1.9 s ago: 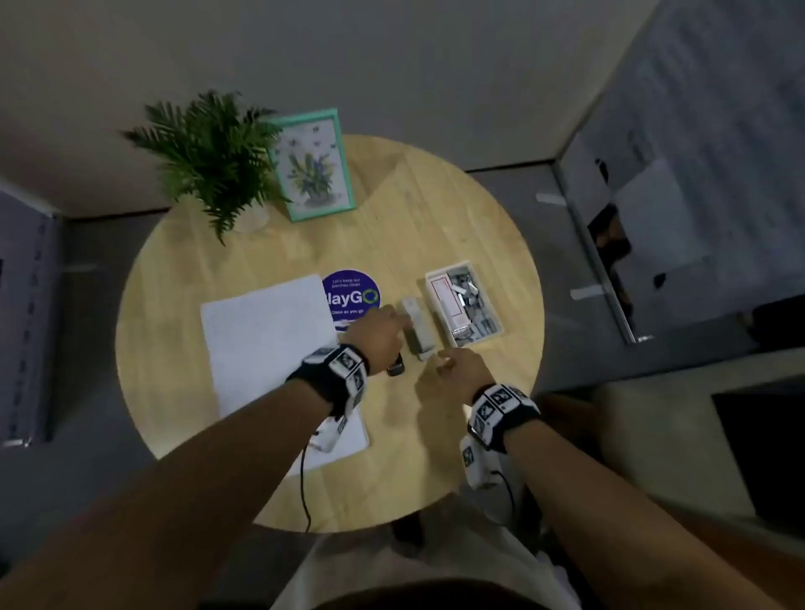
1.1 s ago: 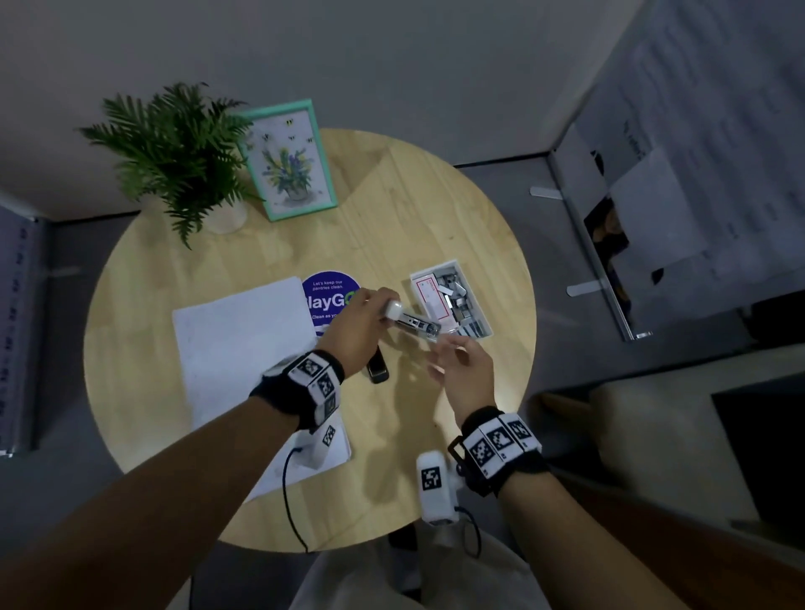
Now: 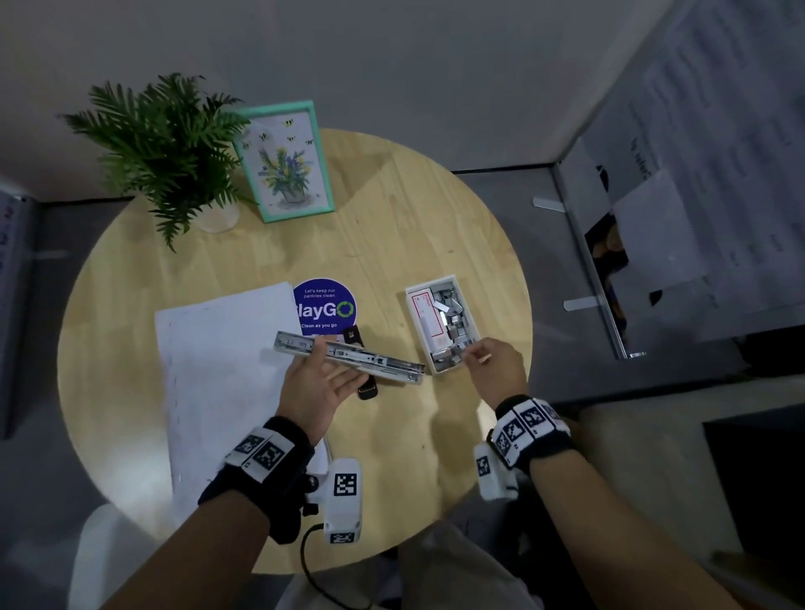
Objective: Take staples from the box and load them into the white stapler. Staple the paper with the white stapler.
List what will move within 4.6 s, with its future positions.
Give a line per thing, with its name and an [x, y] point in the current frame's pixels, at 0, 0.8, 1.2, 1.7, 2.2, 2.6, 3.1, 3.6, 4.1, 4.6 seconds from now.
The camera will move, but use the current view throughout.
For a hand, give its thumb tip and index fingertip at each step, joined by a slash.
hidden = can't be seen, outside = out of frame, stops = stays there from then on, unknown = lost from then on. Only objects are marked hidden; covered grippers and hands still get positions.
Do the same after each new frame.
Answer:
white stapler: [350, 357] [345, 364] [350, 360] [340, 342] [314, 347] [308, 349] [311, 351] [296, 361] [278, 376] [270, 351]
strip of staples: hidden hidden hidden [419, 332] [381, 339] [377, 343] hidden hidden hidden hidden
left hand: [325, 339]/[343, 340] [318, 345]/[333, 346] [323, 344]/[338, 342] [303, 329]/[328, 325] [276, 335]/[305, 326] [275, 337]/[302, 332] [275, 341]/[304, 333] [242, 350]/[274, 344] [232, 358]/[241, 342] [197, 339]/[212, 311]
right hand: [463, 354]/[462, 358] [466, 350]/[467, 345] [474, 342]/[473, 338] [422, 328]/[419, 324] [389, 348]/[388, 330] [385, 340]/[387, 341] [378, 340]/[391, 333] [383, 332]/[372, 335] [317, 371]/[307, 381] [237, 370]/[259, 369]

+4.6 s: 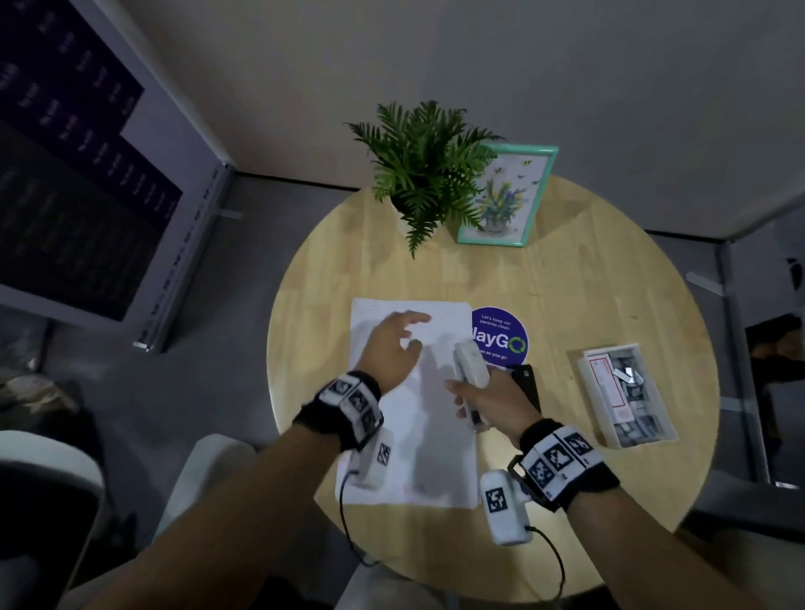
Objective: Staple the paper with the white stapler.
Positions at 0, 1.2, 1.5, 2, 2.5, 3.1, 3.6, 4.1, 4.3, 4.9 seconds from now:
white stapler: [472, 371] [510, 350] [586, 261] [583, 287] [614, 281] [679, 338] [620, 401] [624, 410] [629, 412] [714, 417]
white paper sheets: [413, 400] [415, 401] [438, 408] [478, 458] [486, 472] [493, 418] [561, 342] [567, 346] [572, 349] [549, 370]
left hand: [413, 341]/[429, 319] [390, 302]/[401, 299] [406, 320]/[428, 318] [456, 347]/[488, 341] [476, 366]/[512, 359] [486, 358]/[492, 363] [525, 410]/[553, 402] [524, 424]/[559, 417] [528, 430]/[569, 423] [469, 404]/[494, 362]
right hand: [446, 381]/[455, 383] [485, 353]/[495, 350] [573, 234]/[591, 243] [566, 264]/[586, 263] [593, 250]/[601, 265] [700, 289]/[684, 298] [579, 391]/[594, 369] [584, 404]/[598, 376] [588, 407]/[605, 374] [693, 402]/[688, 388]

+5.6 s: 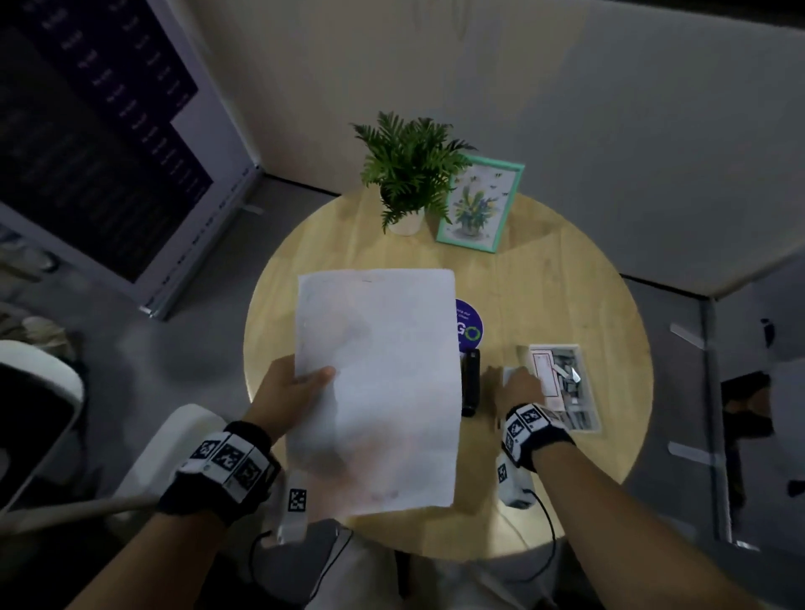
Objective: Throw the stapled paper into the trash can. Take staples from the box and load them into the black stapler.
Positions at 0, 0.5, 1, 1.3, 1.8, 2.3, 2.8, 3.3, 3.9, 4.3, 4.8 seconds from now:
white stapler: [508, 381] [508, 389] [508, 397] stops
black stapler: [470, 382] [470, 382] [470, 382] [470, 382] [470, 382] [470, 382] [470, 382] [469, 388] [472, 380] [463, 361] [448, 369]
white paper sheets: [377, 390] [300, 301] [207, 235] [171, 250] [203, 346] [251, 337] hidden hidden hidden hidden hidden
left hand: [332, 368]/[331, 366] [251, 309]/[256, 304] [52, 258]/[96, 266] [135, 307]/[138, 307] [159, 355]/[164, 354] [221, 340]/[227, 334] [250, 265]/[264, 264] [451, 372]/[483, 366] [459, 374]/[474, 364] [453, 334]/[457, 332] [433, 338]/[454, 353]
right hand: [499, 373]/[509, 385] [380, 364]/[387, 340] [263, 298]/[253, 299] [208, 295]/[214, 303] [295, 323]/[321, 304] [291, 319]/[321, 304] [317, 323]/[337, 300] [456, 420]/[449, 421] [505, 403]/[505, 393] [513, 385]/[499, 372] [530, 406]/[525, 402]

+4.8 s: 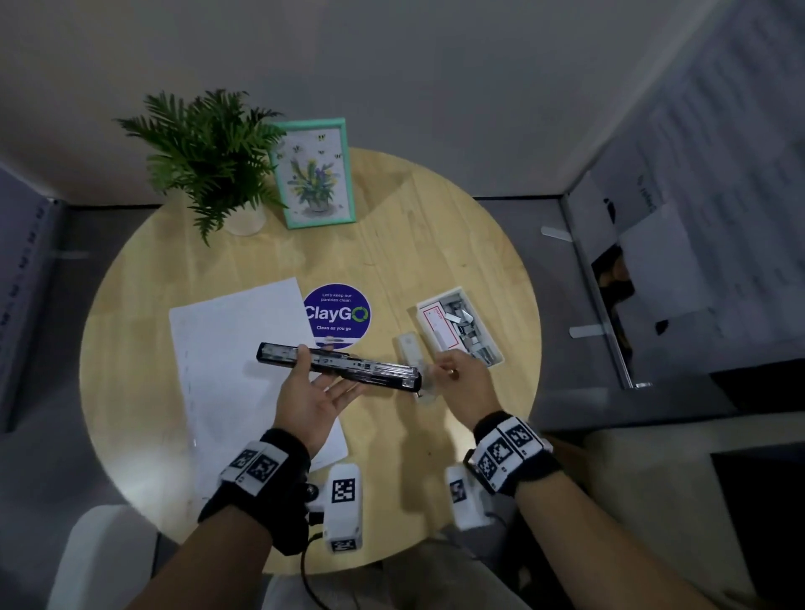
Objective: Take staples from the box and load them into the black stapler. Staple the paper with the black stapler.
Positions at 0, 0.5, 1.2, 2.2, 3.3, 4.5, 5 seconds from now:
black stapler: [340, 366] [335, 370] [345, 355] [327, 331] [355, 343] [318, 364] [352, 293]
white paper sheets: [249, 384] [249, 384] [249, 384] [249, 384] [249, 384] [249, 384] [281, 387]
strip of staples: hidden hidden [473, 344] [393, 331] hidden hidden hidden
left hand: [305, 345]/[337, 349] [308, 348]/[331, 353] [319, 331]/[345, 334] [299, 316]/[338, 312] [327, 326]/[329, 305] [243, 317]/[218, 290] [253, 307]/[237, 307]
right hand: [432, 368]/[426, 366] [469, 366]/[477, 356] [474, 349]/[477, 350] [402, 337]/[398, 328] [407, 327]/[380, 334] [298, 374]/[329, 364] [321, 300]/[326, 300]

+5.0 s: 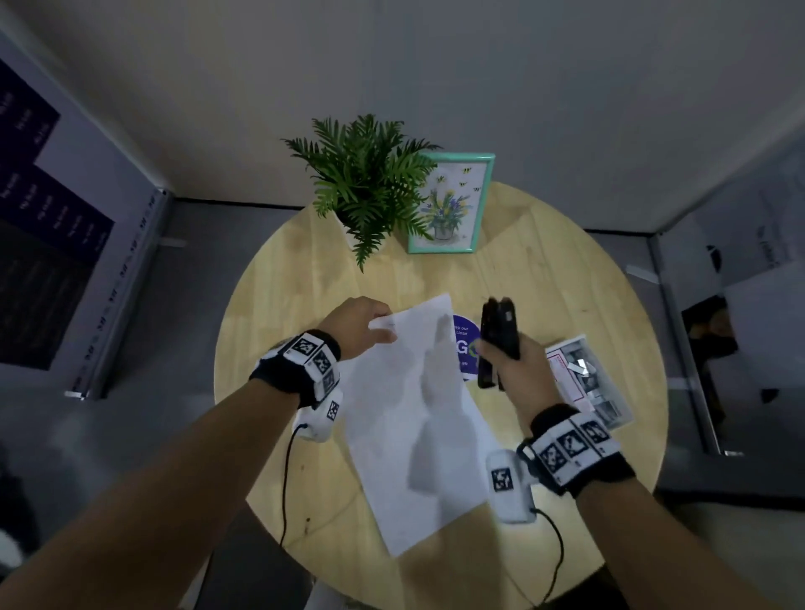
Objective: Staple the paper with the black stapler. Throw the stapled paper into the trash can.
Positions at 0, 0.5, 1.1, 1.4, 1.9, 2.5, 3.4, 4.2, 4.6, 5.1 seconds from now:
black stapler: [498, 337] [539, 298] [582, 319] [595, 324] [590, 336] [582, 398] [566, 396] [652, 376] [517, 415] [492, 426]
white paper sheets: [413, 421] [473, 464] [516, 516] [516, 524] [496, 498] [537, 352] [519, 339] [501, 366] [344, 405] [355, 408]
left hand: [395, 337]/[384, 336] [496, 376]/[460, 376] [552, 414]/[516, 421] [573, 435]/[536, 421] [530, 413]/[500, 411] [484, 394]/[508, 381] [490, 406]/[514, 386] [407, 383]/[424, 344] [290, 399]/[290, 405] [301, 400]/[308, 392]
right hand: [476, 344]/[479, 344] [512, 283]/[537, 268] [562, 284]/[572, 307] [569, 290]/[584, 319] [602, 286]/[593, 294] [540, 380]/[564, 368] [526, 384]/[541, 358] [615, 344]/[627, 342] [509, 403]/[522, 396] [438, 345]/[468, 268]

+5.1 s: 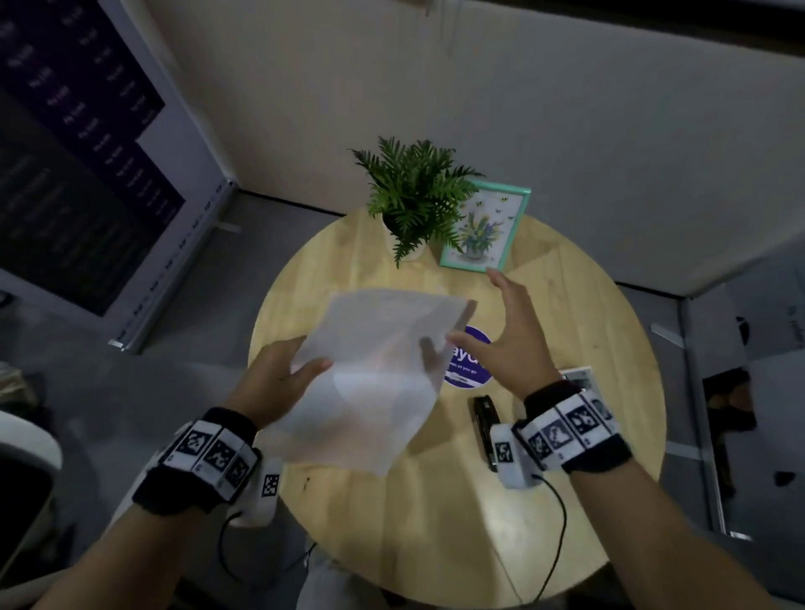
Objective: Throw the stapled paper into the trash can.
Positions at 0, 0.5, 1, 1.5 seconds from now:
white paper sheets: [371, 377] [323, 323] [173, 300] [173, 383]
left hand: [330, 357]/[336, 351] [221, 328]/[207, 329] [80, 324]/[77, 347] [112, 394]/[119, 395]
right hand: [452, 331]/[489, 273] [380, 277]/[401, 296] [311, 284]/[321, 264] [286, 379]/[309, 330]

